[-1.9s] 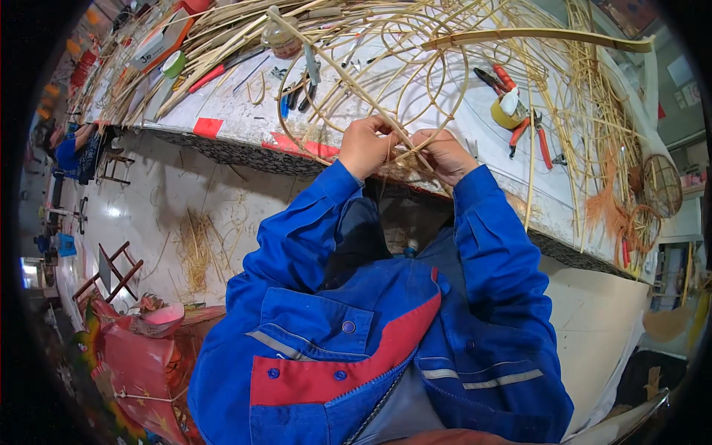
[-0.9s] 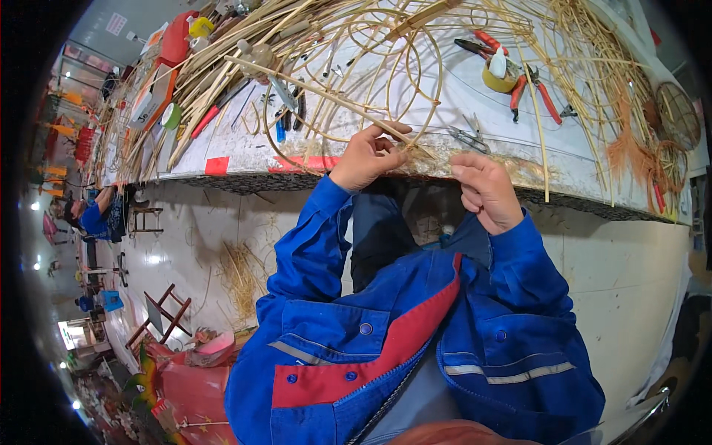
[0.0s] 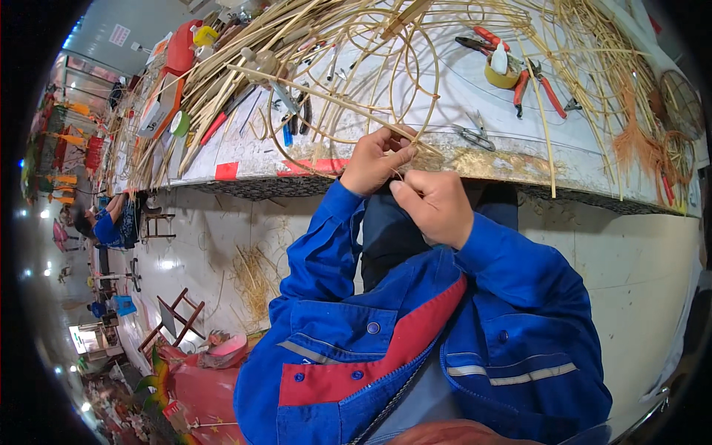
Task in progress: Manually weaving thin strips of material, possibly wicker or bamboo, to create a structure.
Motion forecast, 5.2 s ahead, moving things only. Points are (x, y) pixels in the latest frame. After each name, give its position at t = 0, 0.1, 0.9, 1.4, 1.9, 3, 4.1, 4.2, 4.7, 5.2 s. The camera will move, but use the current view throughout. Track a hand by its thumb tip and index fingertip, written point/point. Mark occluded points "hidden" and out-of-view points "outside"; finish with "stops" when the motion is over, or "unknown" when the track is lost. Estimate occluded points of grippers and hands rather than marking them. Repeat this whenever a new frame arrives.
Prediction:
bamboo hoop frame: (362, 80) (360, 80) (363, 80) (361, 73) (366, 86) (351, 85) (371, 81) stops
thin binding string: (397, 174) (388, 171) (376, 187) (376, 187) (408, 160) hidden (442, 148) (440, 146) (445, 155) (408, 121)
left hand: (413, 151)/(411, 133) (414, 152)/(411, 136) (404, 144)/(402, 146) (402, 134)/(401, 137) (407, 130)/(409, 128) (423, 148)/(423, 127) (421, 151)/(421, 137) (421, 151)/(421, 136) (427, 150)/(426, 137) (431, 142)/(427, 139)
right hand: (395, 185)/(415, 200) (379, 183)/(400, 195) (358, 199)/(375, 203) (440, 138)/(441, 141) (417, 122)/(424, 130) (455, 116)/(447, 112) (453, 152)/(462, 167) (452, 150)/(463, 162) (457, 156)/(465, 180) (404, 103)/(417, 122)

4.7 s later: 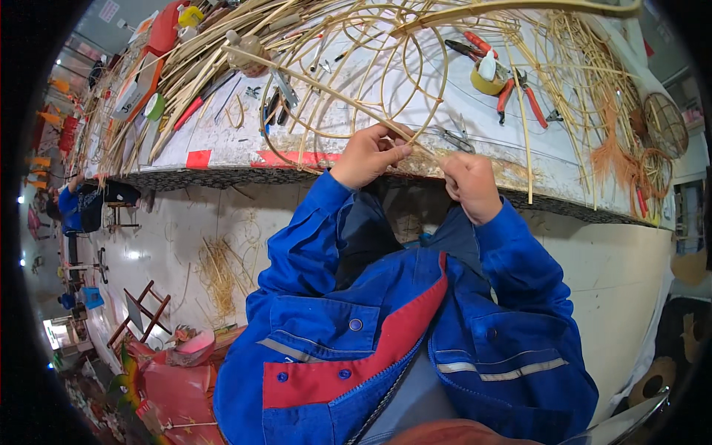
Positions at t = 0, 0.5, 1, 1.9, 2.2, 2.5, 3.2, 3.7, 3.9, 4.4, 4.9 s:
bamboo hoop frame: (365, 76) (359, 74) (356, 74) (346, 86) (329, 73) (315, 74) (381, 72) (388, 78) (385, 87) (384, 80) (383, 81)
thin binding string: (428, 156) (393, 118) (436, 129) (411, 155) (412, 145) hidden hidden hidden hidden (455, 148) (430, 112)
left hand: (410, 149)/(409, 136) (415, 141)/(410, 138) (413, 140)/(410, 142) (401, 160)/(402, 150) (396, 140)/(398, 124) (412, 144)/(411, 130) (447, 151)/(447, 138) (454, 150)/(453, 135) (446, 152)/(447, 138) (443, 150)/(438, 140) (445, 145)/(439, 139)
right hand: (441, 158)/(447, 182) (393, 100)/(403, 121) (456, 94)/(451, 92) (417, 149)/(418, 154) (425, 181)/(426, 185) (438, 162)/(433, 162) (472, 111)/(469, 125) (474, 110)/(478, 134) (470, 119)/(476, 139) (494, 127)/(491, 147) (458, 88)/(457, 105)

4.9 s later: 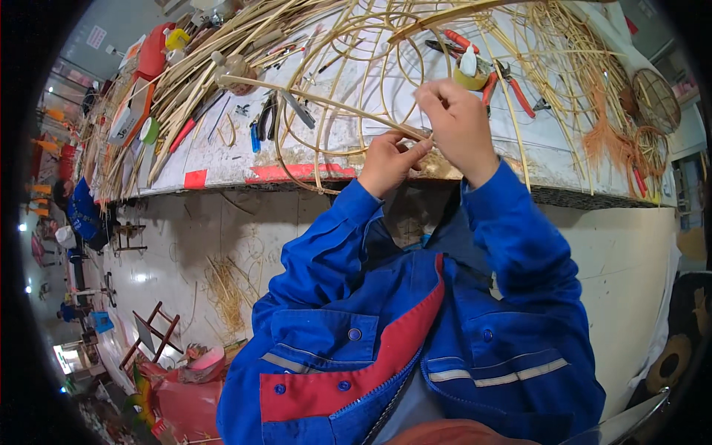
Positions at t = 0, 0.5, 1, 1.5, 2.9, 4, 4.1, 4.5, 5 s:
bamboo hoop frame: (362, 89) (357, 88) (357, 89) (357, 92) (355, 92) (349, 80) (351, 80) (352, 84) (346, 77)
thin binding string: (409, 115) (407, 106) (403, 119) (410, 163) (434, 156) (419, 133) (421, 131) (426, 128) (424, 138)
left hand: (429, 145)/(424, 140) (426, 142)/(421, 130) (411, 149)/(413, 139) (415, 175)/(411, 166) (417, 151)/(414, 145) (414, 127)/(416, 132) (412, 128)/(415, 132) (418, 145)/(409, 144) (414, 141)/(410, 137)
right hand: (432, 88)/(434, 104) (407, 99)/(416, 105) (407, 106)/(412, 114) (420, 155)/(417, 169) (448, 151)/(442, 151) (422, 124)/(419, 125) (418, 119)/(411, 122) (435, 121)/(433, 119) (445, 148)/(439, 156)

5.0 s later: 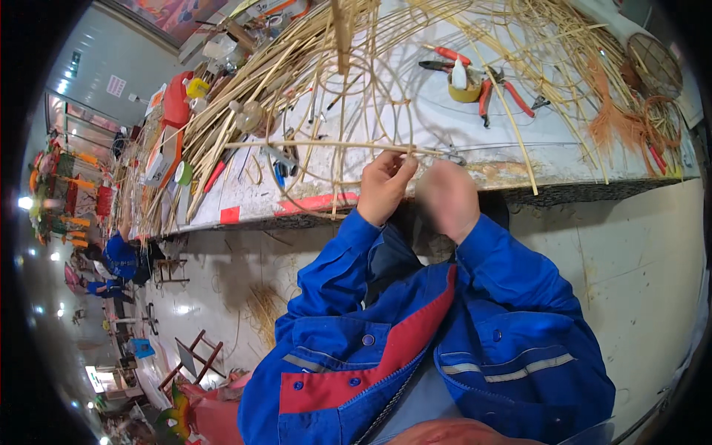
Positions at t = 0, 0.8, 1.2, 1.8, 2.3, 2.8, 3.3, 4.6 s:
bamboo hoop frame: (337, 117) (326, 122) (335, 120) (342, 126) (346, 129) (346, 129) (344, 131) (352, 128)
thin binding string: (416, 159) (388, 157) (393, 161) (406, 165) (414, 188) (405, 186) (410, 181) (413, 162)
left hand: (408, 163)/(406, 160) (377, 156)/(386, 156) (386, 162)/(394, 151) (397, 161)/(403, 160) (398, 174)/(400, 176) (396, 180)/(396, 188) (399, 179)/(397, 175) (419, 168)/(418, 168)
right hand: (437, 164)/(432, 173) (394, 157)/(388, 163) (399, 154)/(404, 164) (403, 157)/(408, 167) (423, 189)/(422, 194) (413, 179)/(405, 181) (417, 183)/(413, 192) (419, 152)/(435, 149)

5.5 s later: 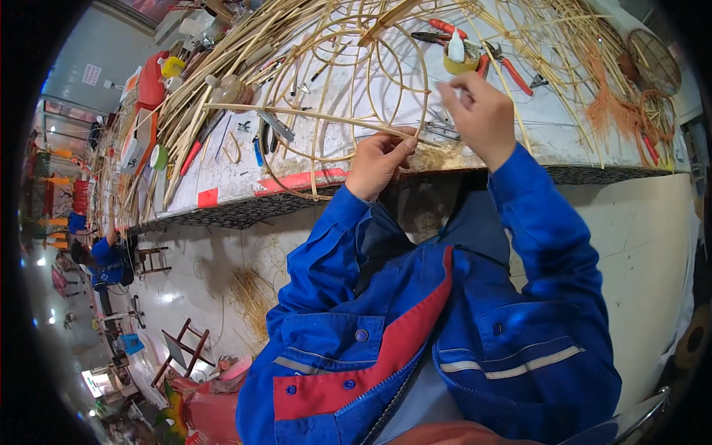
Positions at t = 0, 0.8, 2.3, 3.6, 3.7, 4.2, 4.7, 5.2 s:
bamboo hoop frame: (345, 95) (314, 82) (353, 99) (355, 94) stops
thin binding string: (427, 115) (385, 136) (419, 165) (421, 157) (423, 158) (414, 147) (426, 152) (422, 159)
left hand: (413, 141)/(413, 135) (379, 138)/(382, 123) (420, 155)/(416, 145) (415, 159)/(413, 154) (416, 159)/(412, 151) (417, 152)/(414, 144) (418, 150)/(412, 143) (418, 150)/(414, 148)
right hand: (441, 95)/(445, 87) (408, 134)/(389, 117) (419, 169)/(416, 161) (432, 157)/(427, 157) (434, 159)/(430, 158) (416, 152)/(415, 150) (430, 158)/(427, 159) (424, 167)/(424, 169)

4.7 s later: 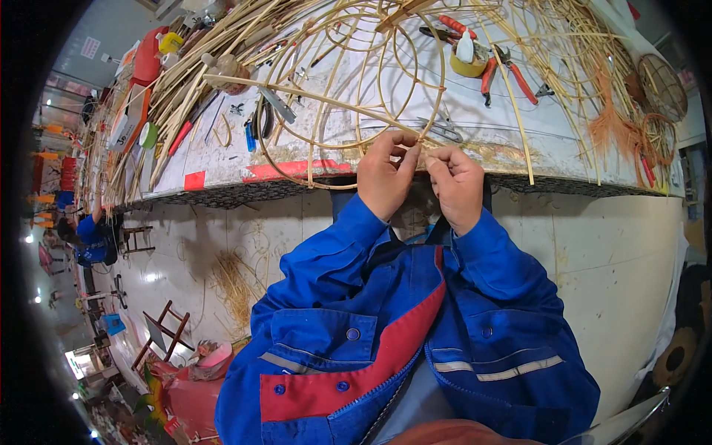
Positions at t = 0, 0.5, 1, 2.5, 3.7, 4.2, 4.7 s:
right hand: (428, 158)/(425, 158) (420, 165)/(419, 168) (417, 165)/(413, 168) (426, 149)/(421, 147) stops

